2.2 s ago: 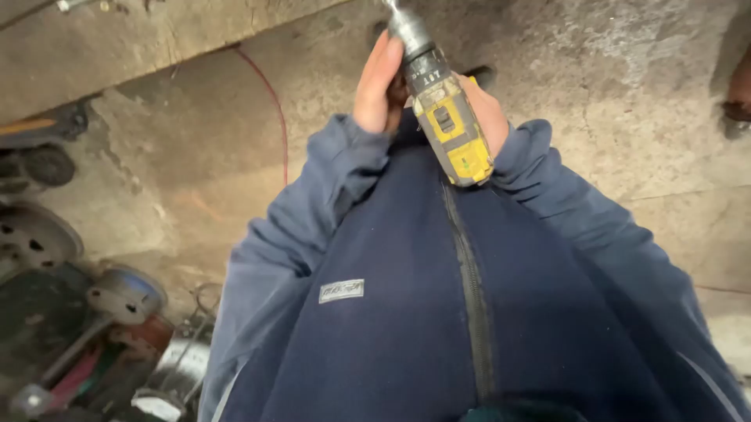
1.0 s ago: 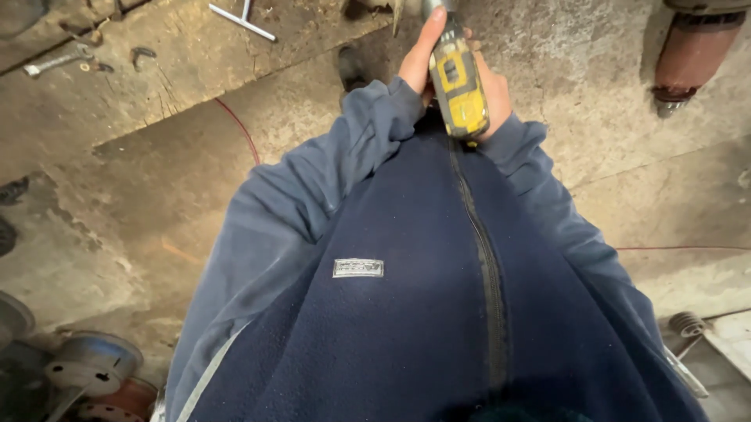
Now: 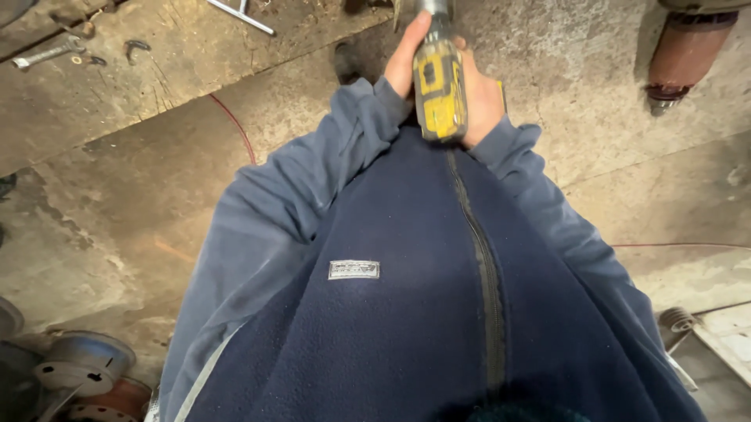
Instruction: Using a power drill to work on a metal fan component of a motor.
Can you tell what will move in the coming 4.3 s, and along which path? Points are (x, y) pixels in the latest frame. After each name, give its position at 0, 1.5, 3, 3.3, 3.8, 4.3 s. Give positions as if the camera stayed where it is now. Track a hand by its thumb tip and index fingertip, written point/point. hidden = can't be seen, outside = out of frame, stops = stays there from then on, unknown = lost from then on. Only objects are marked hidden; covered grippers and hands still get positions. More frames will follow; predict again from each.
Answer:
yellow and black cordless drill: (439, 77) (430, 75) (432, 81) (430, 79) (428, 84) (427, 87)
left hand: (420, 18)/(460, 47) (406, 20)/(442, 36) (422, 31)/(434, 44) (427, 28)/(438, 40) (421, 33)/(440, 42) (418, 39)/(431, 52)
right hand: (445, 69)/(447, 59) (437, 89)/(442, 33) (437, 89)/(442, 41) (437, 84)/(446, 38) (433, 82)/(438, 44) (432, 87)/(432, 51)

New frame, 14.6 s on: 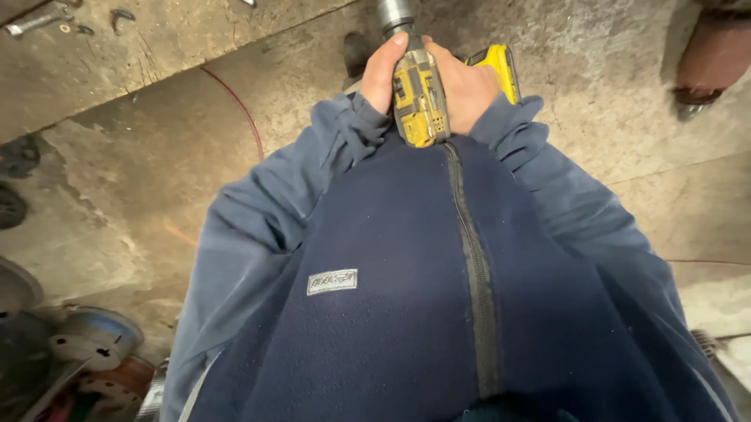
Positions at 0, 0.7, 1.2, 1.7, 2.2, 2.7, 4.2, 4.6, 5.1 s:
yellow and black cordless drill: (418, 88) (483, 50) (457, 24) (459, 23) (452, 33) (455, 38) (432, 44) (435, 48) (427, 49)
left hand: (397, 41)/(425, 43) (427, 19)/(463, 28) (399, 11)/(435, 4) (398, 8)/(435, 4) (398, 10)/(435, 10) (401, 14)/(436, 7) (380, 20)/(426, 4) (380, 18)/(425, 0) (374, 25)/(423, 8)
right hand: (425, 93)/(426, 40) (496, 91)/(482, 50) (466, 63)/(452, 35) (462, 60)/(450, 34) (443, 79)/(431, 30) (444, 54)/(438, 15) (436, 63)/(427, 26) (435, 58)/(423, 27) (434, 68)/(420, 28)

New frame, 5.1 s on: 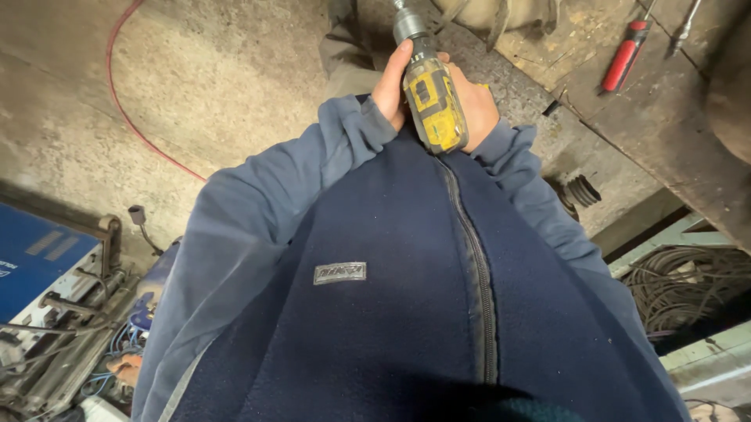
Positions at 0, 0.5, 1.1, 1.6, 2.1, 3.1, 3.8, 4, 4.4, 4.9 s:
yellow and black cordless drill: (431, 94) (434, 97) (434, 114) (420, 109) (420, 109) (413, 110) stops
left hand: (403, 44)/(446, 58) (408, 43)/(449, 61) (422, 54)/(452, 70) (423, 50)/(448, 84) (426, 52)/(448, 84) (423, 50)/(444, 84) stops
right hand: (427, 112)/(434, 72) (432, 110)/(438, 74) (431, 115)/(438, 77) (413, 117)/(432, 91) (414, 110)/(429, 88) (414, 113)/(430, 89) (417, 108)/(430, 88) (417, 108)/(430, 89) (413, 110)/(427, 90) (408, 112)/(426, 91)

